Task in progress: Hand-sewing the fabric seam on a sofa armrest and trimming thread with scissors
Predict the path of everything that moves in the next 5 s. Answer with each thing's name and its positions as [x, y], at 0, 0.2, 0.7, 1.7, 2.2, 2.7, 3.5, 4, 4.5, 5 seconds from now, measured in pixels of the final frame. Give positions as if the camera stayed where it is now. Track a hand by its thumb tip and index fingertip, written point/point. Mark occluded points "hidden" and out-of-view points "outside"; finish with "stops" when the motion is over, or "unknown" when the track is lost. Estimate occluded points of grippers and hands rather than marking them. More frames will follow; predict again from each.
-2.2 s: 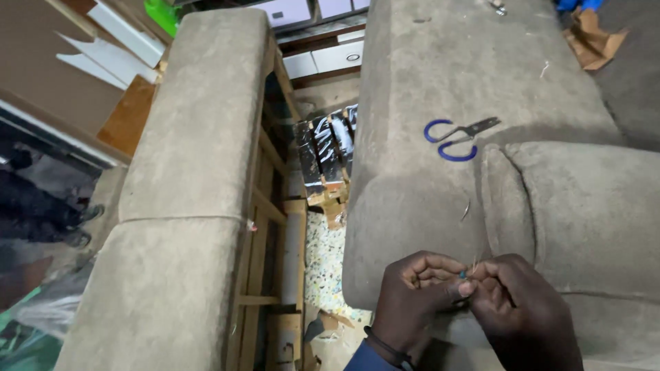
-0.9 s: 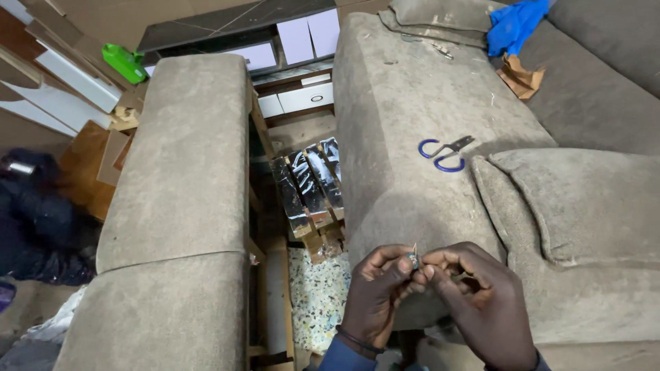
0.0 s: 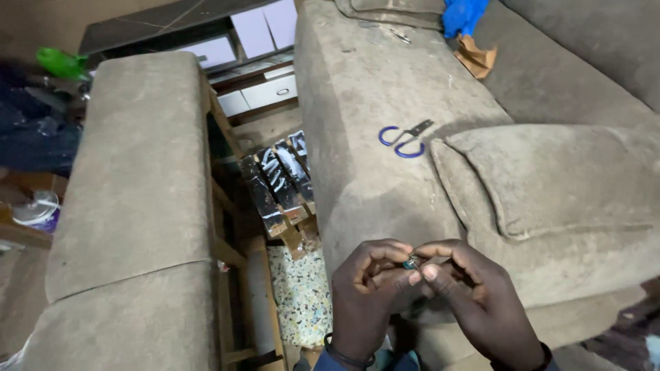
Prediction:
small teal and metal thread bobbin: [410, 264] [433, 276] [456, 285] [393, 264] [413, 269] [480, 245] hidden hidden hidden hidden
length of beige sewing thread: hidden hidden hidden [409, 275] [457, 270] [512, 264] [546, 241] [565, 229] hidden hidden
left hand: [418, 272]/[407, 259] [438, 279]/[430, 268] [461, 289]/[457, 274] [393, 268]/[392, 259] [419, 273]/[418, 262] [480, 250]/[488, 226] [532, 265]/[543, 242] [551, 221]/[559, 209] [551, 177]/[556, 172] [552, 187]/[561, 181]
right hand: [427, 270]/[415, 253] [444, 285]/[434, 277] [468, 293]/[462, 292] unknown

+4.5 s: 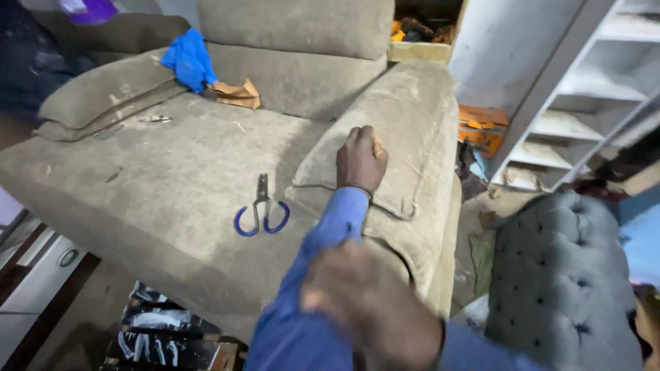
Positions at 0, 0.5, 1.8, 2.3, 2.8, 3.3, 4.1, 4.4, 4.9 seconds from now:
small teal and metal thread bobbin: hidden hidden hidden hidden hidden hidden [367, 228] [361, 226] [337, 231]
left hand: [378, 150]/[376, 144] [386, 157]/[388, 150] [365, 253]/[357, 236] [370, 204]/[365, 200] [369, 204]/[366, 200] [369, 205]/[364, 200] [368, 209]/[368, 206] [365, 208]/[363, 209] [287, 205]/[287, 202]
right hand: [305, 310]/[303, 314] [301, 356]/[291, 355] [586, 329]/[595, 324] [381, 211]/[378, 205] [377, 209]/[372, 204] [379, 214]/[376, 210] [373, 218]/[378, 212] [387, 199]/[385, 201] [540, 151]/[537, 152]

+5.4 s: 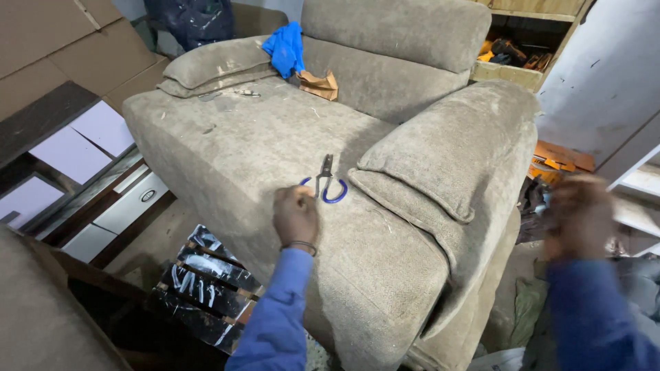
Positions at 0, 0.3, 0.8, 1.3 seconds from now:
small teal and metal thread bobbin: [372, 203] [356, 200] stops
length of beige sewing thread: [423, 208] [398, 222] [407, 250] [420, 250]
left hand: [308, 198]/[309, 191] [383, 221]/[381, 210] [398, 257]/[396, 255] [382, 269]/[377, 280]
right hand: [600, 225]/[580, 185] [402, 232]/[401, 234] [418, 244]/[417, 252] [465, 226]/[472, 224]

